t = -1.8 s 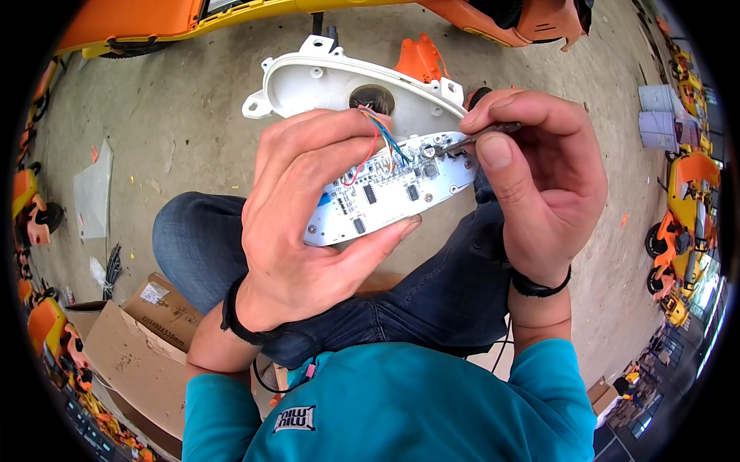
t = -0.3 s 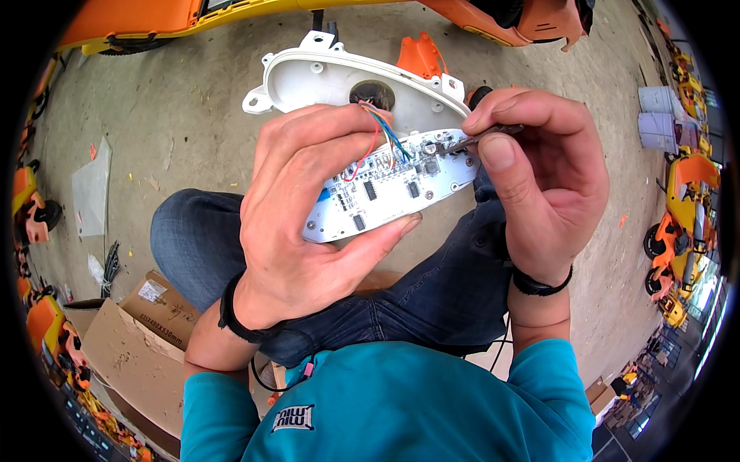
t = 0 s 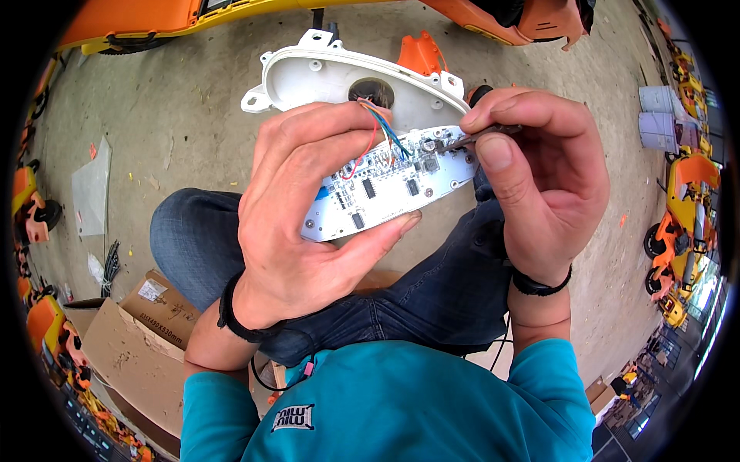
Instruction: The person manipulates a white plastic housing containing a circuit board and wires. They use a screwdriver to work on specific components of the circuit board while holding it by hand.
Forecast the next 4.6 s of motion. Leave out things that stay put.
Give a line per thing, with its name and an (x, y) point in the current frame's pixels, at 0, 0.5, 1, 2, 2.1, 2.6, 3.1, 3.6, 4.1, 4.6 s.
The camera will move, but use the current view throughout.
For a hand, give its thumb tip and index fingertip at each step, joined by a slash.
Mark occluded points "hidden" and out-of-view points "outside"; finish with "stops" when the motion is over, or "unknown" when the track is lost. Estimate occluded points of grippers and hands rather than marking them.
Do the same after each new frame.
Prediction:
white circuit board with wires: (388, 184) (387, 184) (386, 184) (388, 184) (388, 182) (397, 199) (390, 192) stops
white plastic housing: (351, 84) (351, 84) (350, 83) (352, 85) (353, 83) (357, 108) (358, 100) (359, 93) (356, 88) (353, 85)
dark metal screwdriver: (480, 136) (478, 136) (484, 133) (484, 130) (484, 130) (497, 149) (492, 142) (490, 135) stops
right hand: (481, 148)/(498, 107) (483, 144)/(503, 108) (490, 140)/(505, 106) (480, 145)/(491, 99) (475, 144)/(488, 98) (482, 166)/(502, 123) (481, 154)/(500, 110) (486, 148)/(497, 108) (493, 145)/(501, 107) (496, 141)/(499, 101)

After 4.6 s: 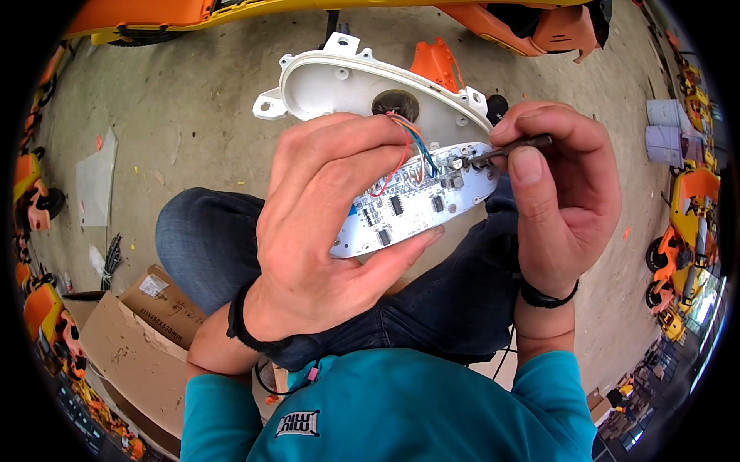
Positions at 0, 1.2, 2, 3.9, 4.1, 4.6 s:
white plastic housing: (376, 92) (380, 100) (379, 105) (371, 112) stops
dark metal screwdriver: (509, 150) (520, 151) (526, 158) (511, 153) (512, 157) (514, 161)
left hand: (411, 226)/(401, 153) (401, 230)/(390, 153) (404, 236)/(380, 156) stops
right hand: (519, 159)/(524, 119) (531, 162)/(536, 122) (533, 169)/(541, 127) (522, 167)/(526, 125) (519, 169)/(528, 126) (521, 174)/(528, 133)

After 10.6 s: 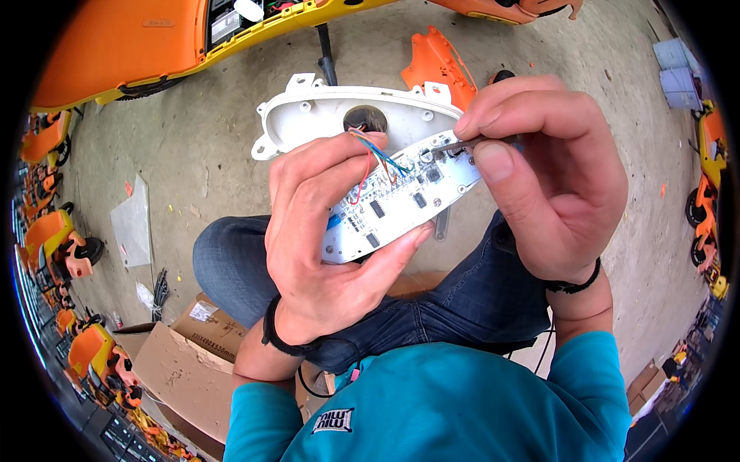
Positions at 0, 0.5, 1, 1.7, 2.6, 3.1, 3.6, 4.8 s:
white plastic housing: (355, 117) (355, 117) (352, 124) (349, 136) (348, 129) (348, 128) hidden (348, 127)
left hand: (415, 226)/(368, 162) (416, 225)/(369, 163) (412, 230)/(372, 171) (413, 229)/(382, 181) (414, 225)/(374, 173) (413, 232)/(370, 176) unknown

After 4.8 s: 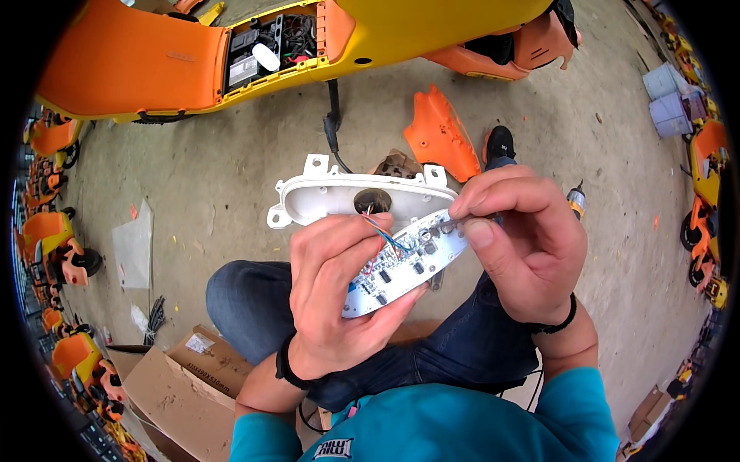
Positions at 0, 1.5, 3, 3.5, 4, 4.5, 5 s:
white circuit board with wires: (402, 267) (402, 266) (403, 259) (398, 258) (395, 253) (398, 251) (404, 252)
white plastic housing: (362, 200) (365, 201) (365, 188) (364, 188) (372, 188) stops
dark metal screwdriver: (465, 221) (461, 223) (465, 215) (462, 212) (458, 209) (463, 209) (470, 206)
left hand: (410, 286)/(382, 240) (414, 281)/(385, 240) (408, 276)/(379, 224) (409, 279)/(377, 222) (414, 279)/(381, 214) stops
right hand: (466, 230)/(471, 206) (464, 237)/(467, 211) (473, 218)/(475, 195) (465, 217)/(470, 188) (458, 219)/(470, 185) (454, 224)/(473, 186) (448, 225)/(476, 185)

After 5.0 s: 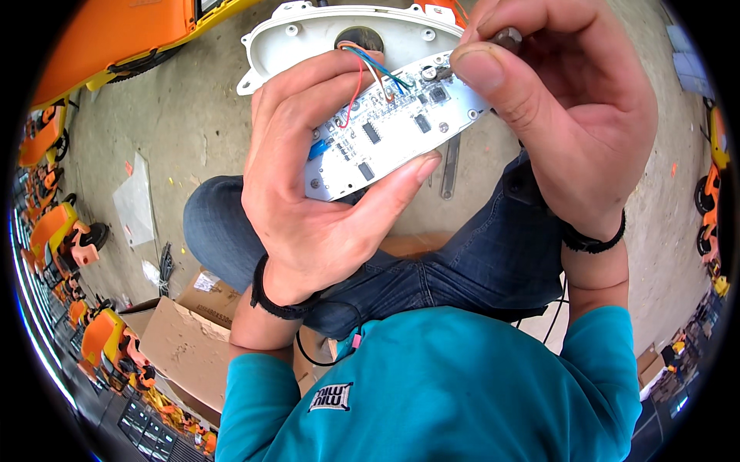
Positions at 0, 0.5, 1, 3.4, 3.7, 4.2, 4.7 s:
dark metal screwdriver: (486, 50) (454, 66) (454, 66) (491, 52) (491, 57) (498, 50) (506, 55)
right hand: (456, 75)/(491, 23) (449, 54)/(479, 9) (445, 52)/(478, 17) (457, 77)/(488, 34) (455, 81)/(492, 34) (461, 75)/(491, 35) (483, 73)/(496, 36)

